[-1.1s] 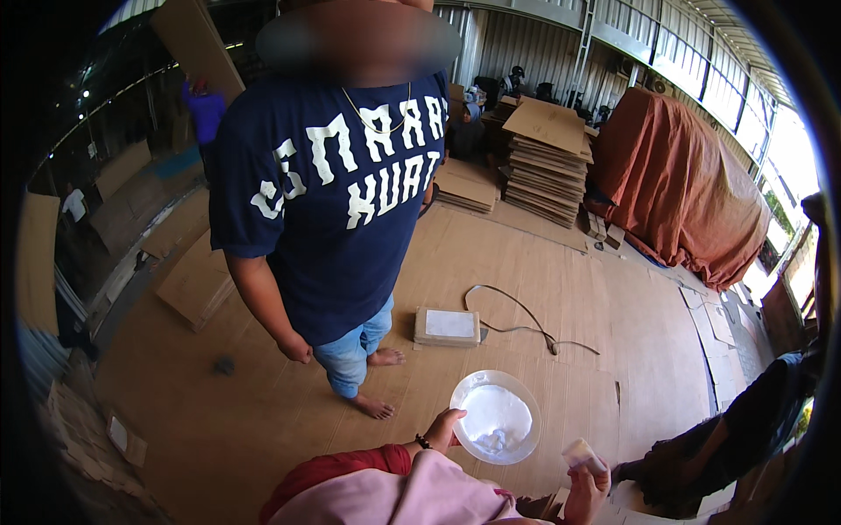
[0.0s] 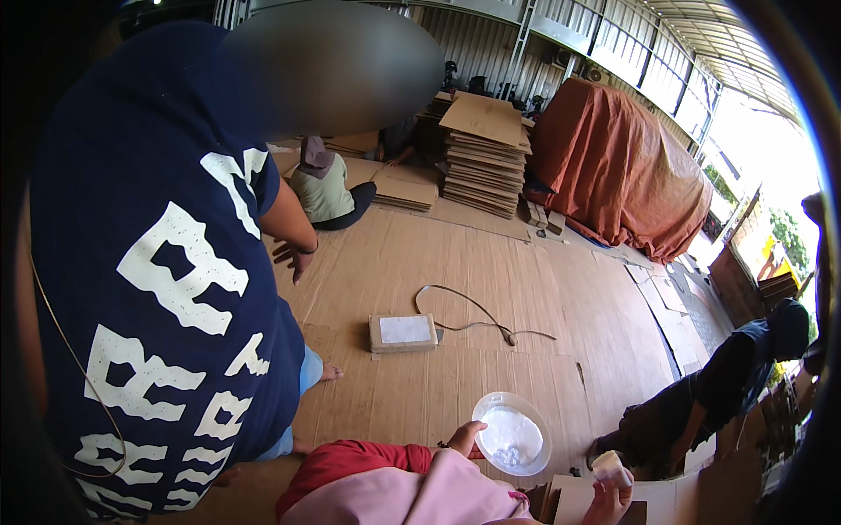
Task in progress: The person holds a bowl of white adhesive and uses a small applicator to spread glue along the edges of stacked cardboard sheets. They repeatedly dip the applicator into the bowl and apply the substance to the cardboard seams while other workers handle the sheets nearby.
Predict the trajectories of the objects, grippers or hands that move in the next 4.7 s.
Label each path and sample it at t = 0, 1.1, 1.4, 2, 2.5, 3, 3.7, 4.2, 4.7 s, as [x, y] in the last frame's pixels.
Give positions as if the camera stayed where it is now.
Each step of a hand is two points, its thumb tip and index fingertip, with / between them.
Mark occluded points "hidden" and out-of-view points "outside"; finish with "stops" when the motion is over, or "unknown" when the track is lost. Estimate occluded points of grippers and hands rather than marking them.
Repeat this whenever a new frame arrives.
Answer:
clear plastic bowl of white glue: [511, 433] [494, 393] [455, 375] [461, 365] [438, 311] [456, 380] [509, 218] [524, 401] [530, 454]
small glue applicator: [610, 469] hidden hidden [621, 467] [635, 484] hidden hidden [620, 504] outside
left hand: [484, 424]/[489, 428] [461, 394]/[467, 395] [423, 382]/[429, 381] [420, 370]/[428, 364] [385, 329]/[397, 320] [403, 362]/[418, 362] [427, 241]/[428, 216] [484, 364]/[498, 374] [515, 410]/[519, 421]

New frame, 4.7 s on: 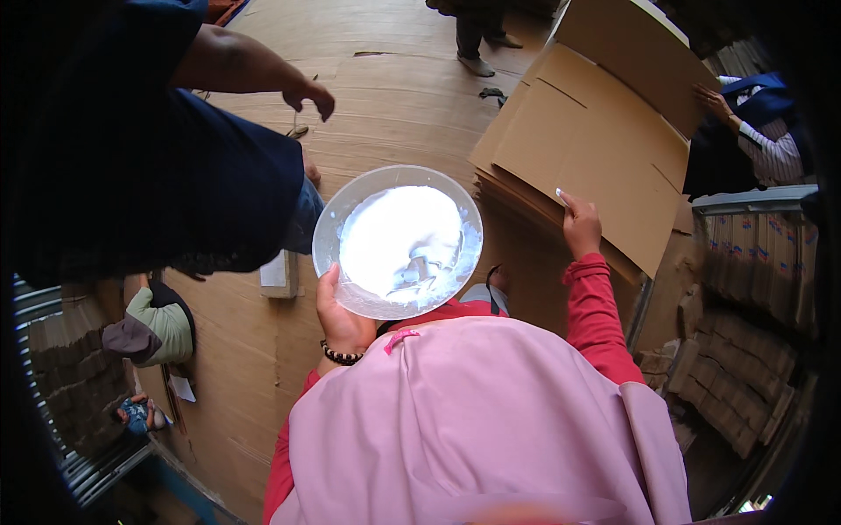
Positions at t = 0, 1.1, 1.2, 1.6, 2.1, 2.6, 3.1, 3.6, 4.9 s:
clear plastic bowl of white glue: [398, 243] [393, 246] [393, 247] [390, 248] [386, 254] [385, 254] [385, 249] [379, 245] [378, 246]
small glue applicator: [561, 196] [597, 247] [601, 249] [559, 195] [623, 256] [624, 252] [492, 222] [506, 246] [491, 244]
right hand: [571, 207]/[566, 193] [600, 263]/[598, 247] [605, 264]/[604, 247] [575, 200]/[569, 200] [634, 261]/[630, 259] [618, 250]/[624, 244] [485, 232]/[482, 222] [516, 249]/[510, 242] [502, 250]/[499, 242]

